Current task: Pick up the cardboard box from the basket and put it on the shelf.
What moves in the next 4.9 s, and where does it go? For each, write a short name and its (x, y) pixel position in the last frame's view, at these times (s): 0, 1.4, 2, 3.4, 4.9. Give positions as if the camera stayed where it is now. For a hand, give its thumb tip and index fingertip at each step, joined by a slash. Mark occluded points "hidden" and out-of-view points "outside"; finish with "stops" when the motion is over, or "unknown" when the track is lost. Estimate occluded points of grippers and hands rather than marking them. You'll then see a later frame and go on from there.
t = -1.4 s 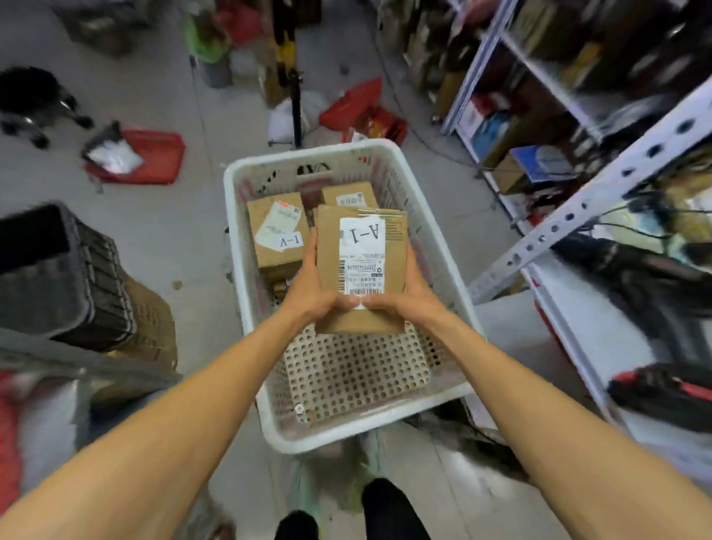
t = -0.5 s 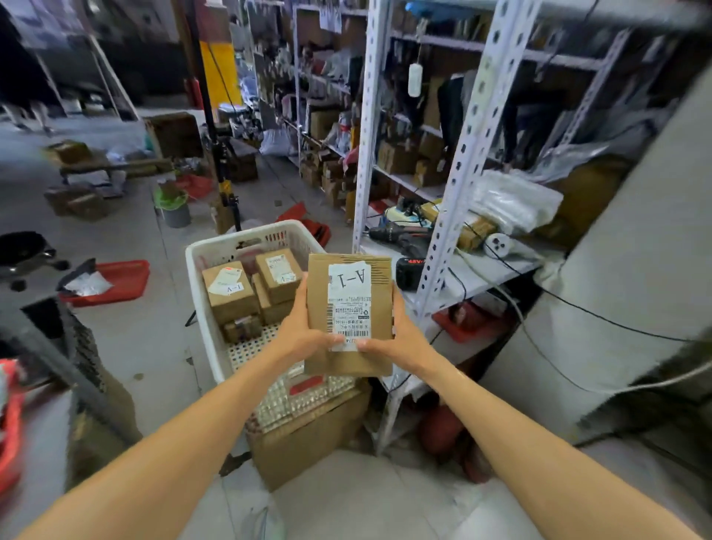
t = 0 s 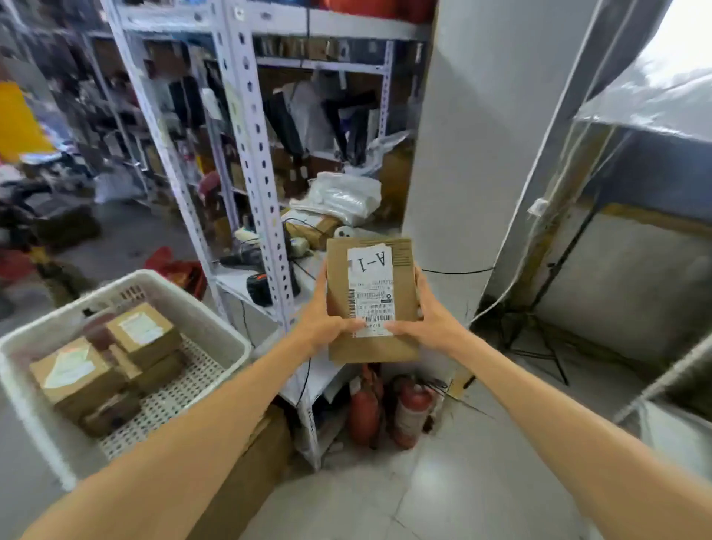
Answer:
cardboard box with upside-down A-1 label: (372, 298) outside outside outside hidden
left hand: (371, 323)/(330, 261) outside outside outside (193, 371)/(188, 356)
right hand: (380, 325)/(414, 259) outside outside outside (223, 352)/(222, 323)

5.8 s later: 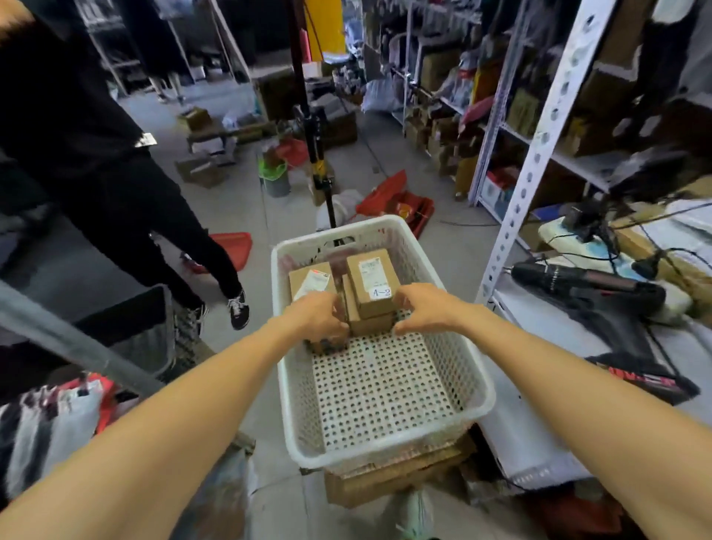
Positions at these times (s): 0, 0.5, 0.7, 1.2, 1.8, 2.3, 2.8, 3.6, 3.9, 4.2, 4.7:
cardboard box with A-2 label: (374, 279) (374, 279) (374, 279) (371, 277) (380, 304) (383, 320) (372, 245) (412, 351) outside hidden hidden
left hand: (348, 328)/(342, 312) (356, 307)/(350, 302) (354, 298)/(350, 291) (368, 292)/(351, 271) (373, 312)/(353, 290) (375, 334)/(356, 300) (366, 277)/(326, 215) (390, 513)/(279, 299) unknown
right hand: (391, 328)/(396, 304) (395, 294)/(397, 282) (390, 291)/(394, 280) (369, 290)/(397, 274) (375, 304)/(402, 289) (383, 328)/(404, 301) (384, 273)/(395, 235) (435, 491)/(512, 293) outside unknown

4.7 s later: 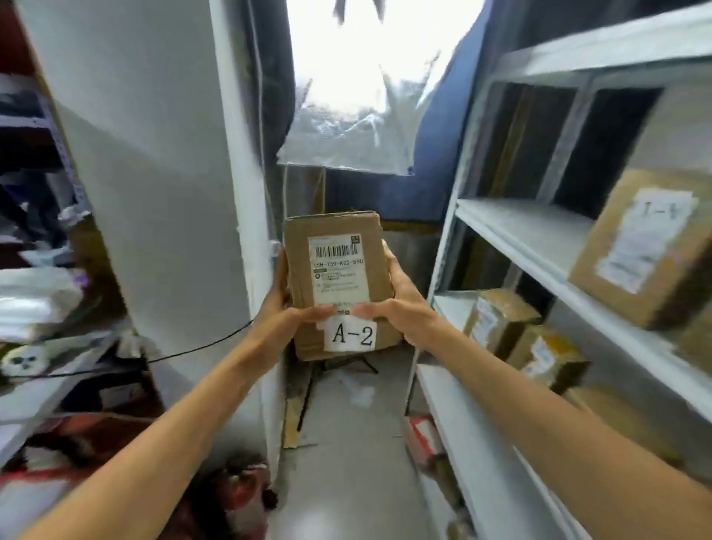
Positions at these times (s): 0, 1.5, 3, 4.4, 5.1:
cardboard box with A-2 label: (339, 285) (414, 279) (465, 269) (449, 271) hidden
left hand: (339, 314)/(299, 243) (408, 290)/(407, 263) (454, 280)/(460, 261) (351, 295)/(350, 287) (136, 422)/(131, 411)
right hand: (353, 316)/(376, 245) (416, 305)/(443, 283) (460, 293)/(493, 292) (362, 305)/(367, 296) (158, 397)/(158, 376)

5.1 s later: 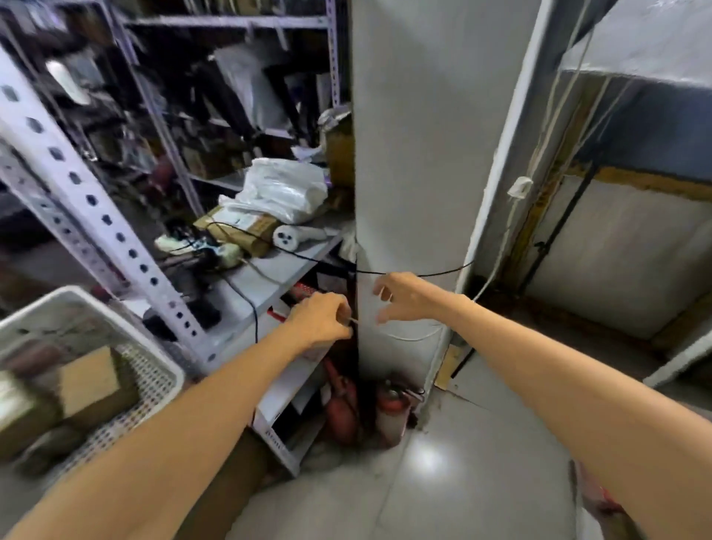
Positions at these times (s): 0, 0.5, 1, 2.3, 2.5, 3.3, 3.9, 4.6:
cardboard A-1 box with slanted red-marked label: (20, 414) (20, 414) (20, 414) (17, 418) (26, 417) (77, 416) (47, 380) outside
left hand: (352, 331)/(349, 318) (91, 471)/(81, 454) outside outside outside (33, 419)/(6, 427) outside outside
right hand: (374, 317)/(376, 295) (107, 447)/(112, 412) outside outside outside/(23, 392) (28, 421)/(61, 381) outside/(18, 341) outside

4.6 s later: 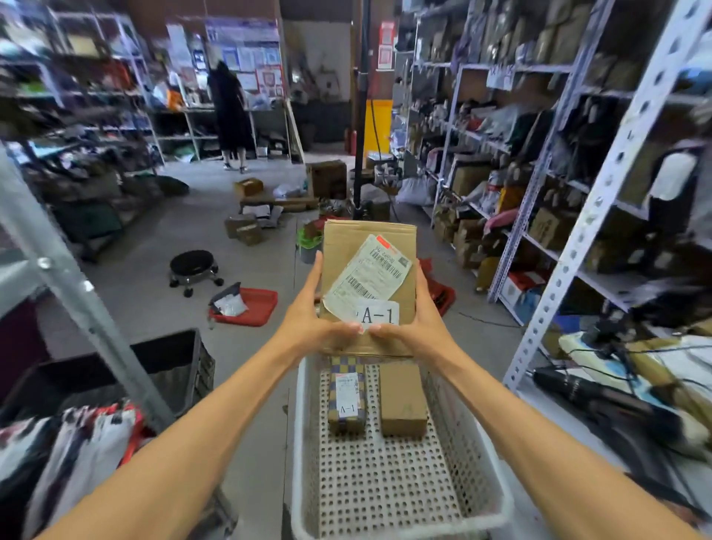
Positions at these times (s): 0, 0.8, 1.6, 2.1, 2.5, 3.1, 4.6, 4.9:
cardboard A-1 box with slanted red-marked label: (368, 287) outside hidden hidden hidden hidden hidden hidden
left hand: (363, 328)/(320, 252) outside/(457, 382) unknown
right hand: (365, 330)/(411, 262) outside/(696, 465) outside unknown

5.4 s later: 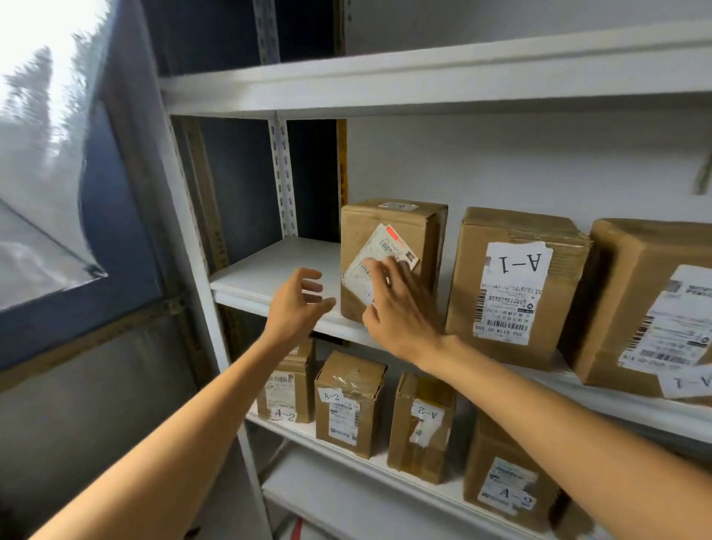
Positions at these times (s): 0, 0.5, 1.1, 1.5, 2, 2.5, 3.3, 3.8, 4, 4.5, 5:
left hand: (337, 297)/(321, 273) (200, 508)/(179, 476) unknown
right hand: (368, 307)/(370, 263) (242, 469)/(228, 424) unknown

